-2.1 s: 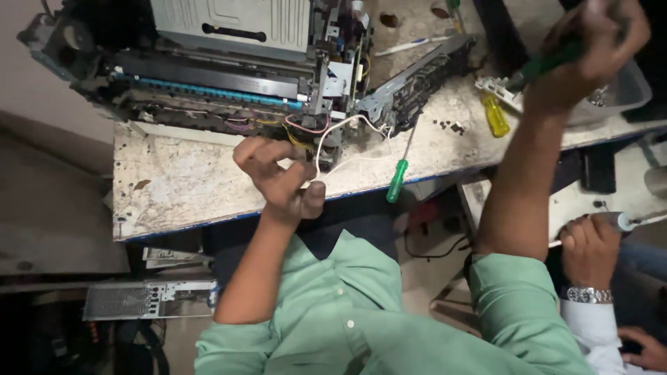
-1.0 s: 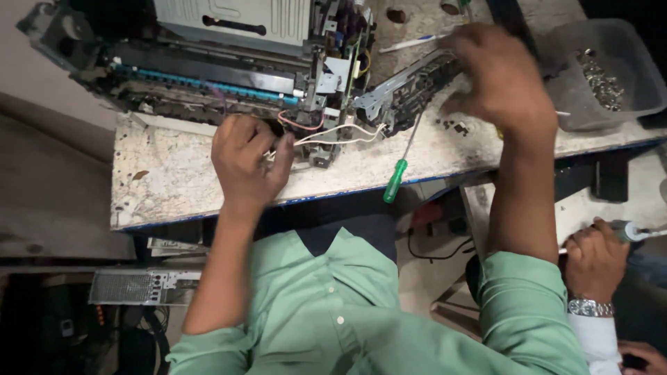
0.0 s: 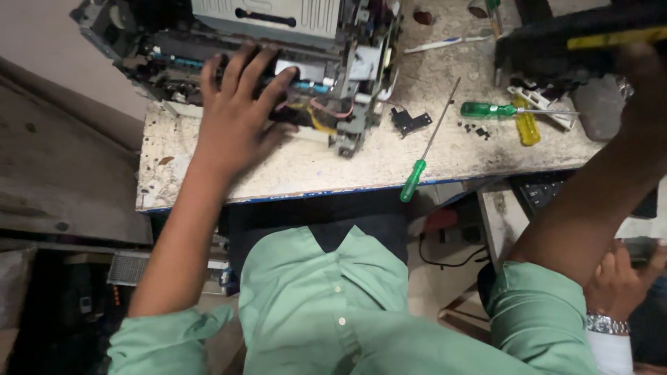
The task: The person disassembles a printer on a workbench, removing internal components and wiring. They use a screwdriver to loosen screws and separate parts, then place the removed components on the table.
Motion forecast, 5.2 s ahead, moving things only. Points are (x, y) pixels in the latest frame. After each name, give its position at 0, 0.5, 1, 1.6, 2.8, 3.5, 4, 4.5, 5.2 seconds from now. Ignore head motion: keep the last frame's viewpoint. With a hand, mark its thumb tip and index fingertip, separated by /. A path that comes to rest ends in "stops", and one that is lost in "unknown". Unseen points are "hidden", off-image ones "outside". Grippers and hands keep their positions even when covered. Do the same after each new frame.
opened printer body: (245, 57) (274, 38) (273, 26) (250, 30) stops
fuser unit with white wires: (594, 47) (578, 52) (436, 77) (352, 73) (289, 126) (295, 144) (305, 158) (305, 134) (303, 134)
black fuser cover with yellow label: (610, 40) (578, 45) (423, 88) (349, 68) (302, 140) hidden hidden (310, 148) (310, 143)
left hand: (293, 133)/(293, 71) (324, 93)/(321, 28) (335, 74)/(335, 26) (318, 117)/(325, 67) outside/(193, 1) (262, 89)/(283, 52) (275, 96)/(292, 55) (258, 146)/(297, 96) (268, 137)/(291, 112)
right hand: (606, 51)/(627, 24) (595, 41)/(614, 10) (448, 78)/(443, 39) (384, 80)/(385, 80) (317, 148)/(295, 95) (336, 142)/(350, 96) (361, 141)/(370, 129) (366, 70)/(390, 80) (393, 96)/(386, 72)

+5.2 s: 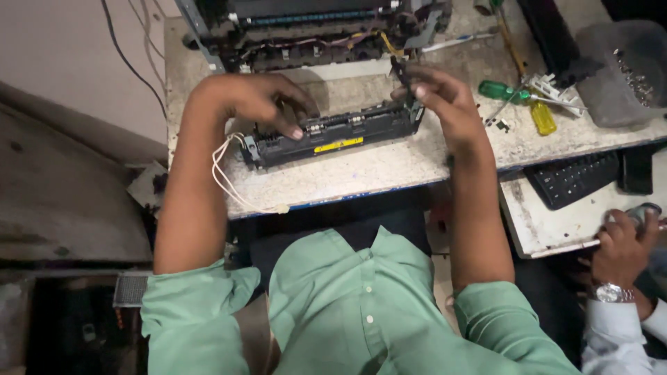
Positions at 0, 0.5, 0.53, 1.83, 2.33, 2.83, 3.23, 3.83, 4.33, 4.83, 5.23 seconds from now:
fuser unit with white wires: (331, 135) (326, 131) (325, 128) (326, 126) (329, 123) stops
black fuser cover with yellow label: (338, 144) (336, 140) (335, 136) (335, 130) stops
large green-handled screwdriver: (512, 94) (512, 94) (510, 93) hidden (450, 29) (464, 24) (451, 25) (444, 24) (439, 29) (457, 2) (448, 19)
left hand: (298, 141)/(313, 115) (292, 132)/(306, 114) (290, 130)/(302, 113) (311, 147)/(320, 105) (315, 146)/(322, 104) (314, 144)/(323, 103) stops
right hand: (420, 93)/(409, 71) (514, 88)/(509, 72) (522, 91)/(515, 74) unknown

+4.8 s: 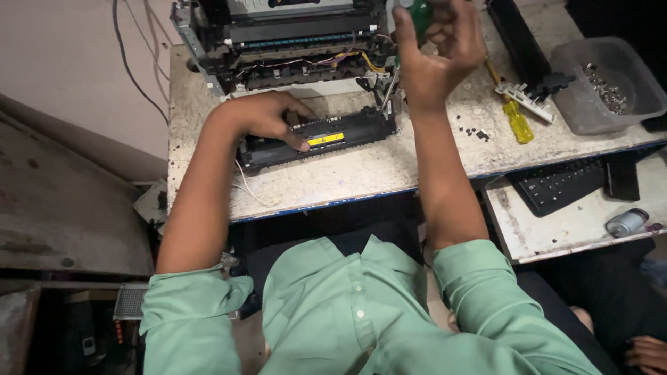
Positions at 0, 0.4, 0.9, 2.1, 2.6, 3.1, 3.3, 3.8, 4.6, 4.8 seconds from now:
large green-handled screwdriver: (416, 28) (409, 43) (420, 33) (410, 46) (406, 37) (409, 36) (409, 39) (412, 45) (450, 25) (483, 33)
left hand: (301, 153)/(311, 118) (302, 154)/(312, 119) (329, 133)/(325, 103) (396, 101)/(390, 86) (396, 97)/(389, 85) (393, 94)/(395, 76) (391, 94)/(394, 75) (391, 100)/(387, 86) (377, 116)/(378, 106) (390, 123)/(396, 108)
right hand: (396, 12)/outside (425, 10)/outside (401, 13)/(433, 13) (420, 36)/(428, 1) (391, 44)/(421, 3) (374, 39)/outside (376, 38)/outside (373, 37)/(400, 24) (437, 18)/(436, 12) (474, 5)/(480, 9)

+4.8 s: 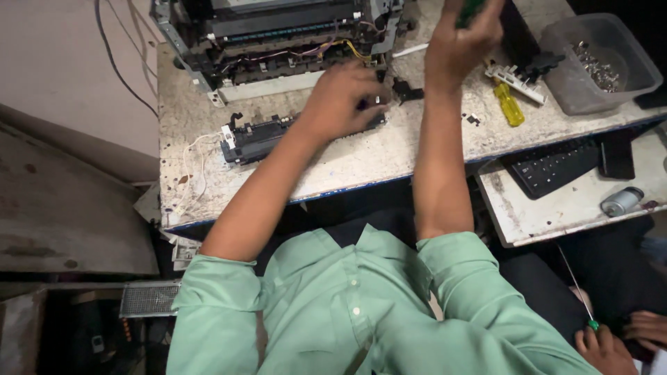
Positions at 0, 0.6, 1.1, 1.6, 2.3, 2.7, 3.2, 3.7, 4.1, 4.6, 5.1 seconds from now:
large green-handled screwdriver: (468, 15) (449, 4) (243, 27) (212, 63) (199, 66) (201, 67) (214, 76) (211, 66) (232, 69) (195, 67) (243, 74)
left hand: (379, 111)/(384, 96) (289, 72)/(299, 34) (247, 173)/(213, 112) (246, 170)/(222, 122) (246, 169)/(221, 122) (248, 167)/(227, 122) (254, 169)/(231, 121) (236, 136)/(229, 110) (240, 121)/(242, 111) (237, 126)/(230, 120) (252, 130)/(249, 118)
right hand: outside outside (238, 30)/outside (182, 56)/(184, 30) (174, 47)/(163, 25) (186, 53)/(180, 48) (176, 29)/(173, 20) (193, 26)/(174, 19) (198, 114)/(178, 44) (206, 114)/(195, 69) (214, 98)/(210, 63)

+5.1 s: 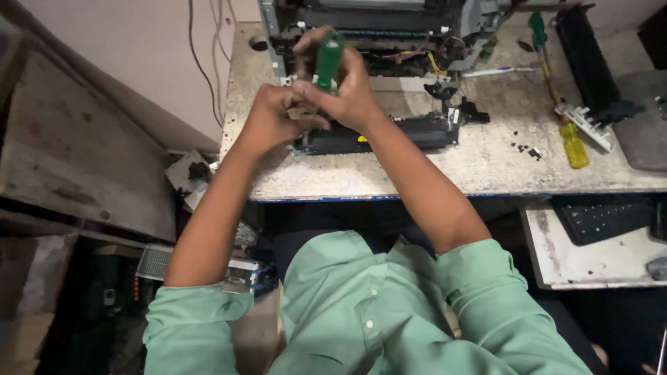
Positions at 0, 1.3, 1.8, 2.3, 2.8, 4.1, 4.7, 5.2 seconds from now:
large green-handled screwdriver: (327, 68) (357, 50) (521, 92) (548, 81) (563, 80) (473, 115) (458, 141) (458, 144)
left hand: (320, 123)/(320, 111) (311, 127)/(315, 106) (306, 137)/(318, 114) (294, 124)/(310, 110) (291, 127)/(308, 114) (336, 146)/(328, 109) (308, 164)/(302, 123) (306, 162)/(299, 131)
right hand: (297, 86)/(301, 51) (325, 47)/(317, 33) (487, 59)/(501, 51) (533, 58)/(534, 67) (551, 56)/(543, 64) (466, 107)/(473, 99) (434, 157)/(453, 106) (434, 154)/(451, 108)

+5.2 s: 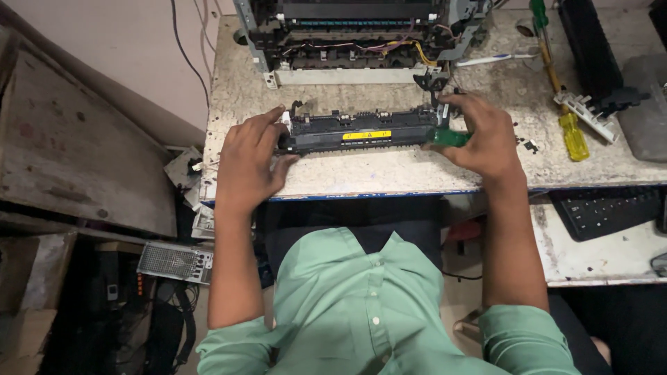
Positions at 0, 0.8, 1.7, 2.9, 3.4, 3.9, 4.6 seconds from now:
black fuser cover with yellow label: (366, 135) (368, 143) (372, 169) (370, 171) (369, 173) (379, 62) (367, 76)
large green-handled screwdriver: (450, 138) (446, 135) (462, 136) (464, 141) (464, 173) (488, 64) (461, 73)
left hand: (293, 160)/(282, 129) (291, 158)/(283, 120) (294, 156)/(281, 123) (305, 177)/(283, 160) (306, 189)/(289, 171) (298, 159)/(285, 112) (294, 140)/(285, 99)
right hand: (426, 148)/(443, 100) (424, 144)/(456, 100) (433, 148)/(453, 136) (434, 170)/(457, 144) (443, 190)/(451, 155) (458, 78)/(473, 61) (435, 82)/(449, 63)

